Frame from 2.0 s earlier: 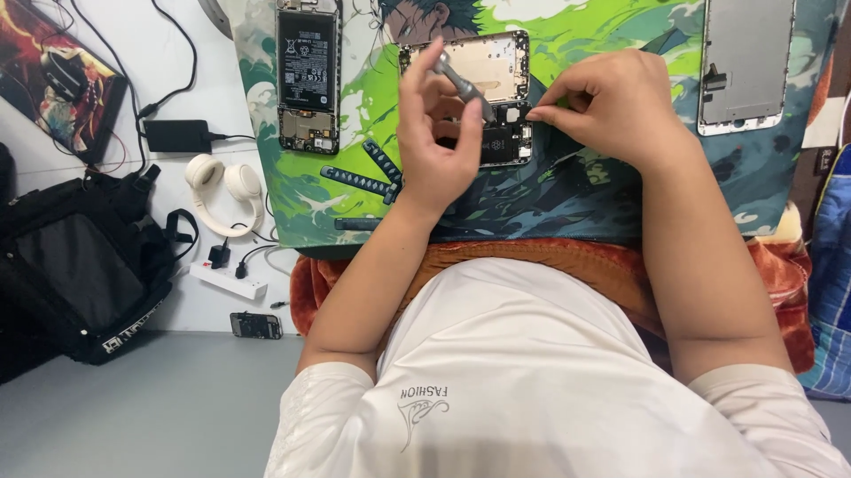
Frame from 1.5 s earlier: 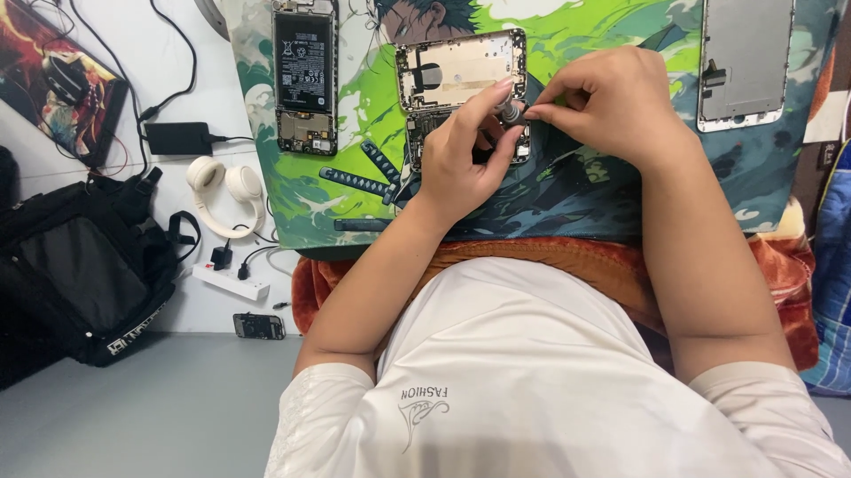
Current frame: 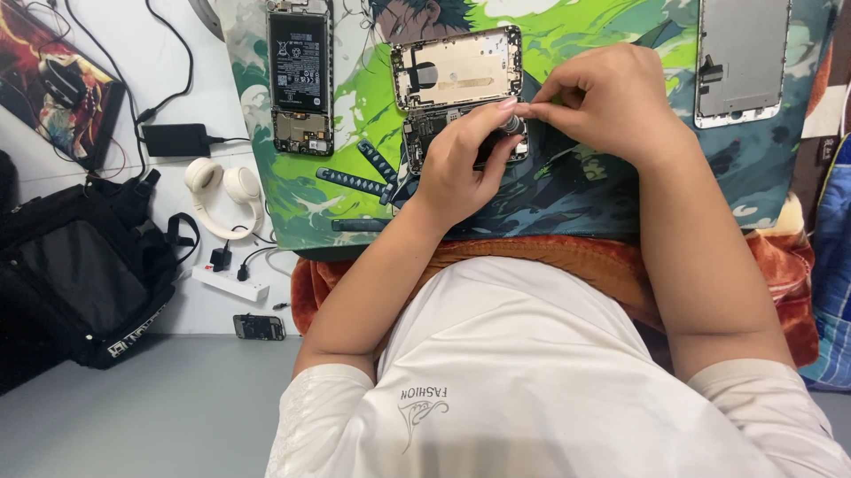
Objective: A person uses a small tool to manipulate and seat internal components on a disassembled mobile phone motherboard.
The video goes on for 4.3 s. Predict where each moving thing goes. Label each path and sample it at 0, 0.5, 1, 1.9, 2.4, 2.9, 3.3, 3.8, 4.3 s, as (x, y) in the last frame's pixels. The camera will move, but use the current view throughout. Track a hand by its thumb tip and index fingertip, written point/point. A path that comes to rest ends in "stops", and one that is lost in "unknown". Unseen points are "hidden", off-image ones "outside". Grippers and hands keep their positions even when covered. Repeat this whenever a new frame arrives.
silver precision screwdriver: (512, 123) (515, 124) (516, 126) (518, 137) (501, 115) (476, 104) (466, 102) (470, 104) (498, 117)
left hand: (516, 140)/(507, 112) (520, 140)/(512, 112) (522, 141)/(517, 112) (523, 141)/(535, 114) (513, 133)/(492, 94) (493, 121)/(452, 85) (483, 119)/(439, 84) (486, 119)/(445, 83) (510, 134)/(494, 100)
right hand: (520, 107)/(543, 106) (523, 107)/(540, 107) (525, 107)/(540, 106) (547, 101)/(541, 108) (528, 109)/(539, 107) (508, 128)/(520, 120) (515, 108)/(524, 104) (523, 102)/(537, 97) (523, 102)/(538, 100)

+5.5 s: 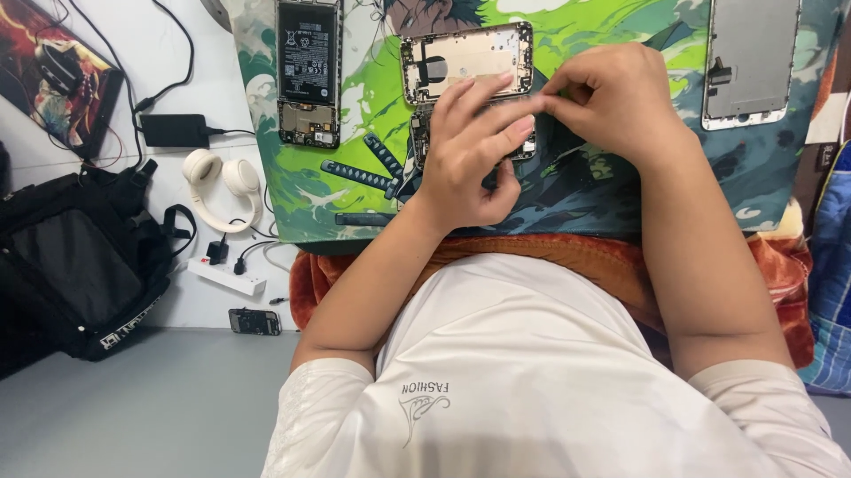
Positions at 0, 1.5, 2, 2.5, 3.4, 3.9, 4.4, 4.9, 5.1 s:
silver precision screwdriver: hidden (479, 103) (484, 109) (502, 118) hidden hidden (493, 113) (483, 110) (498, 128)
left hand: (505, 157)/(531, 132) (497, 120)/(457, 86) (499, 124)/(464, 96) (518, 137)/(496, 104) (513, 175)/(538, 157) (507, 163)/(543, 143) (505, 132)/(479, 93) (496, 126)/(457, 95) (512, 145)/(492, 112)
right hand: (541, 95)/(548, 98) (513, 122)/(523, 118) (509, 124)/(518, 120) (535, 92)/(545, 94) (527, 97)/(541, 98) (527, 100)/(547, 101) (531, 113)/(545, 109) (520, 129)/(526, 124) (533, 104)/(541, 103)

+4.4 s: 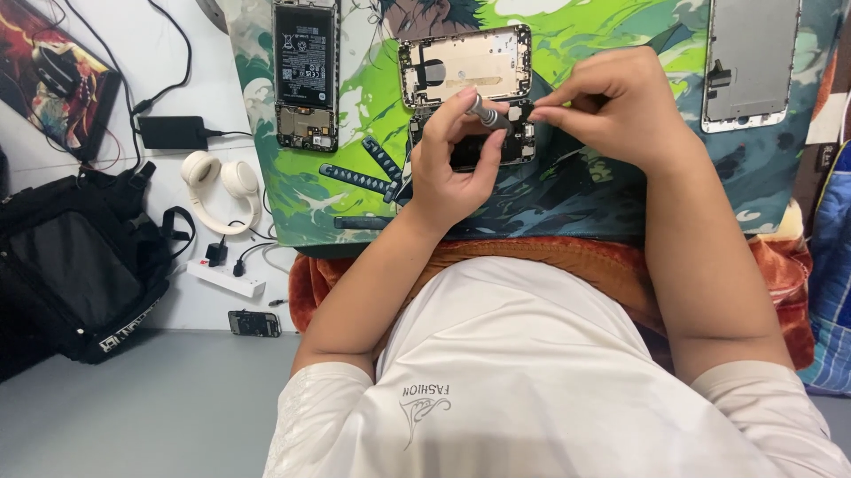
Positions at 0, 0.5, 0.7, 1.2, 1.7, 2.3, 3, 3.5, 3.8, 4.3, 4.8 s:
silver precision screwdriver: (489, 117) (480, 114) (494, 132) (517, 141) hidden hidden (486, 115) (513, 131) (516, 133) (519, 142) (513, 138)
left hand: (502, 136)/(475, 98) (492, 130)/(452, 100) (509, 149)/(488, 117) (522, 157)/(517, 130) (512, 195)/(543, 179) (525, 171)/(544, 156) (500, 135)/(467, 90) (522, 149)/(512, 112) (525, 152)/(515, 117) (523, 154)/(522, 129) (507, 174)/(540, 157)
right hand: (528, 116)/(542, 112) (517, 132)/(523, 127) (530, 107)/(538, 105) (530, 110)/(543, 106) (528, 114)/(544, 108) (530, 108)/(543, 109) (523, 124)/(536, 120) (526, 114)/(539, 117) (527, 112)/(539, 116) (532, 112)/(538, 117) (523, 115)/(540, 117)

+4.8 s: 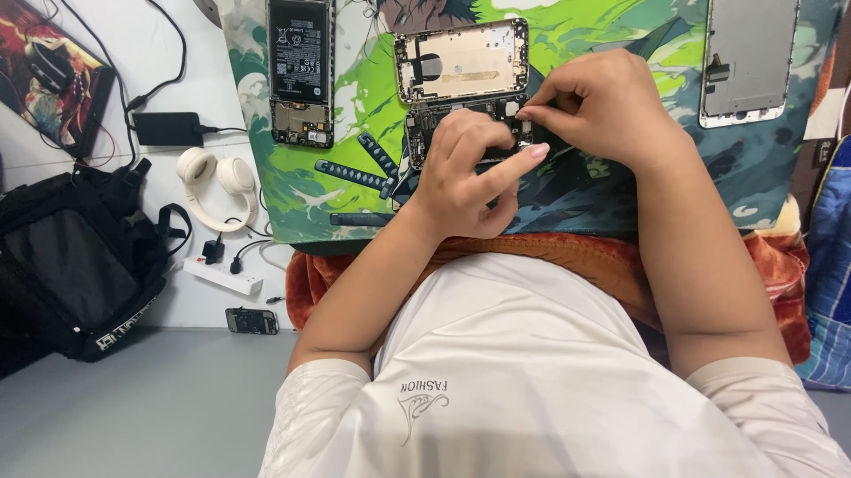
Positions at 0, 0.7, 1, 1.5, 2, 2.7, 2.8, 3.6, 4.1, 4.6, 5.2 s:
silver precision screwdriver: (511, 133) (501, 128) (478, 109) (473, 110) (476, 112) (401, 90) (389, 88) (390, 86) (372, 25) (408, 38) (444, 44)
left hand: (505, 170)/(538, 153) (511, 147)/(495, 113) (493, 127)/(456, 95) (492, 125)/(446, 100) (495, 128)/(455, 103) (419, 99)/(354, 81) (405, 97)/(336, 78) (404, 96)/(336, 75) (394, 37)/(324, 6) (430, 51)/(374, 13) (468, 65)/(429, 18)
right hand: (521, 110)/(538, 112) (519, 114)/(533, 113) (509, 131)/(517, 123) (504, 127)/(510, 122) (502, 128)/(508, 120) (513, 103)/(513, 103) (516, 92)/(519, 93) (456, 63)/(470, 62) (507, 5)/(521, 23) (475, 68)/(487, 62) (507, 10)/(521, 33)

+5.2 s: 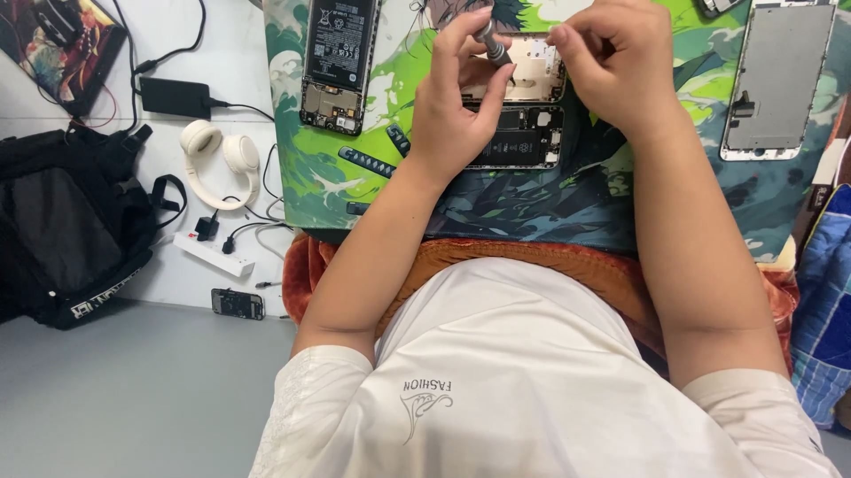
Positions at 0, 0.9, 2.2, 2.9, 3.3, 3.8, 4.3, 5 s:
silver precision screwdriver: (493, 48) (511, 68) (513, 72) (505, 69) (511, 72) (505, 72) (518, 99) (527, 104)
left hand: (511, 72)/(486, 20) (514, 81)/(512, 52) (520, 87)/(517, 58) (513, 86)/(503, 51) (514, 86)/(513, 55) (514, 88)/(501, 51) (527, 118)/(514, 81) (535, 122)/(530, 88)
right hand: (553, 24)/(562, 48) (518, 81)/(523, 89) (524, 86)/(529, 97) (521, 84)/(524, 95) (520, 86)/(529, 97) (520, 92)/(525, 85) (563, 112)/(585, 117) (559, 118)/(584, 118)

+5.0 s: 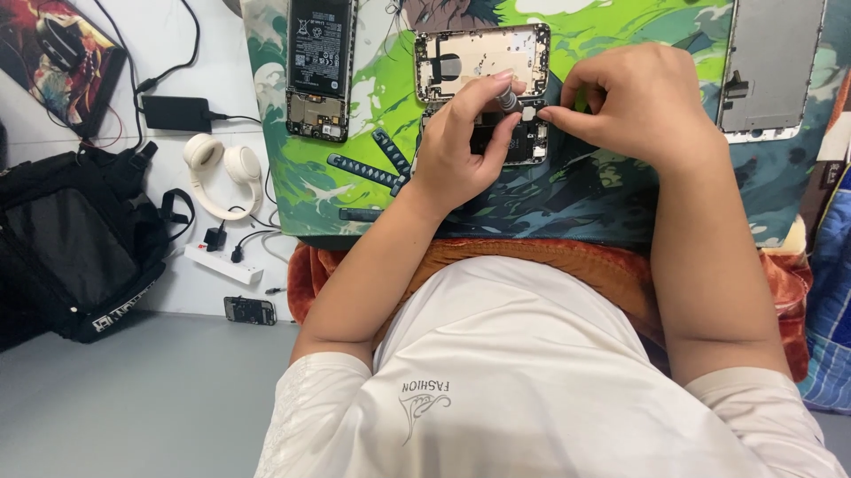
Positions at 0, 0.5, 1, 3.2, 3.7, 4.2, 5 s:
silver precision screwdriver: (507, 100) (513, 107) (523, 113) (470, 69) (454, 49) (464, 50) (483, 65)
left hand: (518, 117)/(506, 84) (519, 121)/(518, 93) (530, 113)/(532, 110) (490, 86)/(453, 40) (475, 68)/(434, 26) (485, 70)/(444, 23) (502, 89)/(468, 43)
right hand: (546, 110)/(572, 108) (546, 111)/(570, 110) (546, 109)/(571, 108) (651, 288)/(586, 260) (547, 53)/(541, 54) (519, 78)/(521, 70) (503, 86)/(516, 92)

